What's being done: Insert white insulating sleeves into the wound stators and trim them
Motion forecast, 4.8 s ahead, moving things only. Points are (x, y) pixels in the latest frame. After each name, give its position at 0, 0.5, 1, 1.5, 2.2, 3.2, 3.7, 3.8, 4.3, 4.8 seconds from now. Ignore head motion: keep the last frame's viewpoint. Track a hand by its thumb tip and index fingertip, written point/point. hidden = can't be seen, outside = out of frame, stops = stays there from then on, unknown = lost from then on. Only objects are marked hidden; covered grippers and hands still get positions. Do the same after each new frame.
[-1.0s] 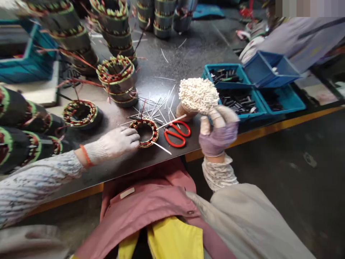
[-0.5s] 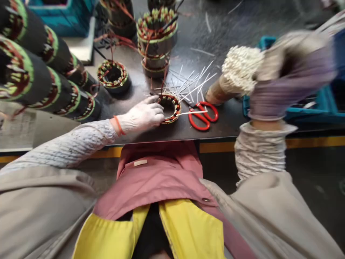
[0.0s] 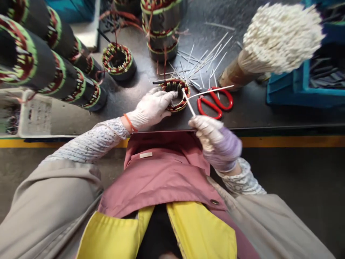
wound stator: (175, 96) (176, 94) (176, 95) (174, 94) (173, 93) (175, 93) (175, 96) (175, 99) (171, 101) (170, 102)
red-handled scissors: (210, 101) (210, 101) (210, 101) (210, 101) (210, 101) (210, 101) (210, 101) (207, 103) (203, 125) (208, 120)
white insulating sleeve: (208, 61) (208, 52) (209, 53) (210, 54) (206, 54) (210, 56) (211, 61) (209, 61) (199, 60) hidden
white insulating sleeve: (211, 91) (212, 86) (213, 87) (211, 88) (213, 90) (212, 88) (207, 95) (205, 92) (207, 92) (204, 99)
white insulating sleeve: hidden (179, 124) (179, 123) (175, 113) (178, 110) (183, 113) (183, 126) (188, 120) (190, 125) hidden
left hand: (170, 112)/(176, 100) (173, 111)/(177, 104) (173, 111)/(176, 103) (174, 108)/(177, 105) (175, 108)/(177, 111) (176, 110)/(179, 106) (167, 117)/(173, 100) (167, 117)/(173, 106) (169, 118)/(171, 110) (166, 118)/(170, 110)

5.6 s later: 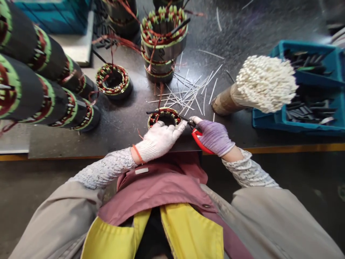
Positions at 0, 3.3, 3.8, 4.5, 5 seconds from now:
wound stator: (164, 122) (97, 66) stops
wound stator: (164, 32) (169, 118) (173, 113) stops
red-handled scissors: (198, 134) (203, 123) stops
white insulating sleeve: hidden (186, 142) (183, 148) (181, 146) (178, 139)
left hand: (172, 136)/(182, 121) (166, 139)/(173, 126) (173, 132)/(177, 122) (173, 132)/(177, 119) (176, 130)/(179, 129)
right hand: (192, 129)/(190, 118) (192, 163)/(188, 161) (186, 178)/(184, 180) (184, 168)/(183, 166) (176, 144)/(179, 146)

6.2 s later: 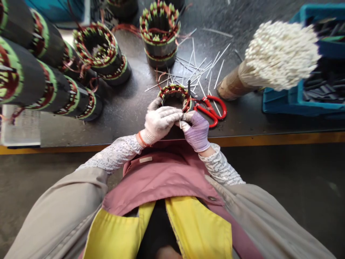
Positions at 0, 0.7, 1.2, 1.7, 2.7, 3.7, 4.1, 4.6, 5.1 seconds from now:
wound stator: (175, 101) (174, 104) (174, 109) (175, 108) (184, 108) (183, 110) stops
white insulating sleeve: (181, 123) (187, 109) (199, 132) (200, 125) (224, 109) (224, 112) stops
white insulating sleeve: hidden hidden hidden (232, 97) (185, 134) (184, 118) (184, 132) stops
left hand: (178, 119)/(183, 118) (173, 122)/(181, 118) (166, 117)/(175, 117) (166, 125)/(173, 120) (180, 127)/(186, 116) (179, 123)/(183, 102) (185, 126)/(187, 125) stops
right hand: (177, 119)/(179, 121) (198, 72)/(196, 95) (246, 63)/(251, 61) (300, 90)/(261, 94) (188, 147)/(189, 147) (180, 136)/(179, 136) (183, 139)/(184, 141) (183, 136)/(183, 138) (184, 132)/(184, 135)

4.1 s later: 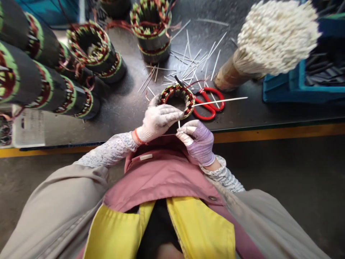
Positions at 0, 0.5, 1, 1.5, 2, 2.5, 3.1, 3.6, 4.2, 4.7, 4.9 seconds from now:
white insulating sleeve: (220, 101) (221, 101) (220, 102) (220, 101) (220, 101) (221, 101) (220, 102) (227, 103) (205, 88) (211, 60) (212, 60)
white insulating sleeve: (179, 125) (179, 124) (181, 125) (181, 122) (179, 123) (179, 124) (180, 130) (189, 128) (200, 125) (210, 108) (212, 110)
left hand: (180, 119)/(182, 118) (179, 118)/(183, 117) (180, 119)/(181, 119) (179, 119)/(181, 119) (180, 118)/(181, 118) (179, 118)/(181, 119) (180, 119)/(182, 117) (164, 115)/(177, 113) (164, 122)/(171, 115) (171, 120)/(174, 112) (173, 120)/(177, 112)
right hand: (178, 132)/(179, 134) (177, 128)/(178, 131) (179, 125)/(180, 128) (177, 124)/(178, 128) (176, 127)/(177, 130) (176, 126)/(178, 130) (179, 138)/(183, 141) (193, 71)/(187, 90) (297, 9)/(281, 31) unknown

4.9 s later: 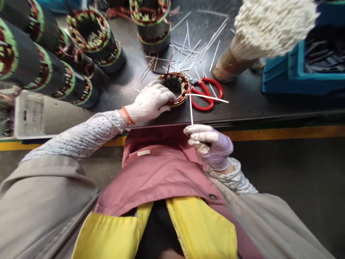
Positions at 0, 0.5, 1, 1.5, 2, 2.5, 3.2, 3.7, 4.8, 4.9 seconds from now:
wound stator: (174, 89) (174, 85) (175, 84) (172, 85) (171, 83) (173, 85) (168, 90) (165, 92) (161, 90) (162, 88)
red-handled scissors: (203, 92) (203, 92) (203, 92) (203, 92) (203, 92) (203, 92) (198, 95) (197, 120) (196, 102) (196, 100)
white insulating sleeve: (208, 45) (205, 36) (206, 34) (204, 36) (202, 36) (205, 40) (198, 44) (195, 48) hidden hidden
white insulating sleeve: (209, 98) (214, 87) (214, 87) (213, 88) (214, 87) (213, 90) (207, 96) (205, 96) hidden hidden
white insulating sleeve: (191, 109) (179, 116) (179, 113) (177, 105) (177, 103) (178, 102) (188, 115) (186, 117) hidden hidden
left hand: (170, 109)/(174, 101) (173, 104)/(177, 94) (173, 104)/(178, 93) (172, 99)/(173, 83) (174, 101)/(179, 102) (175, 105)/(179, 101) (168, 109)/(171, 100) (167, 110)/(169, 101) (173, 110)/(183, 97) (172, 109)/(179, 97)
right hand: (187, 140)/(191, 139) (183, 136)/(183, 136) (182, 133)/(182, 131) (175, 111)/(176, 112) (169, 103)/(174, 108) (182, 98)/(183, 108) (202, 103)/(205, 81) (194, 123)/(194, 109) (195, 103)/(195, 89) (194, 102)/(194, 90)

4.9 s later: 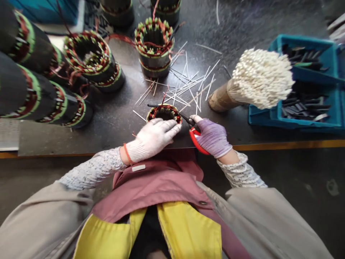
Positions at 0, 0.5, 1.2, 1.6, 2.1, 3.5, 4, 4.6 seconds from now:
wound stator: (164, 119) (164, 121) (161, 117) (61, 16) (70, 37) stops
wound stator: (154, 40) (154, 40) (154, 40) (154, 40) (157, 41) (167, 118) (169, 118) (173, 115)
red-handled scissors: (195, 132) (206, 123) stops
left hand: (172, 138)/(180, 127) (156, 134)/(155, 135) (163, 135)/(171, 111) (91, 54)/outside (156, 67)/(162, 45) (163, 131)/(164, 131) (163, 133)/(166, 129) (171, 133)/(176, 124)
right hand: (192, 130)/(191, 117) (177, 136)/(176, 119) (202, 143)/(200, 135) (185, 143)/(182, 140) (205, 137)/(202, 133) (244, 110)/(248, 101) (240, 85)/(245, 81) (193, 171)/(191, 171)

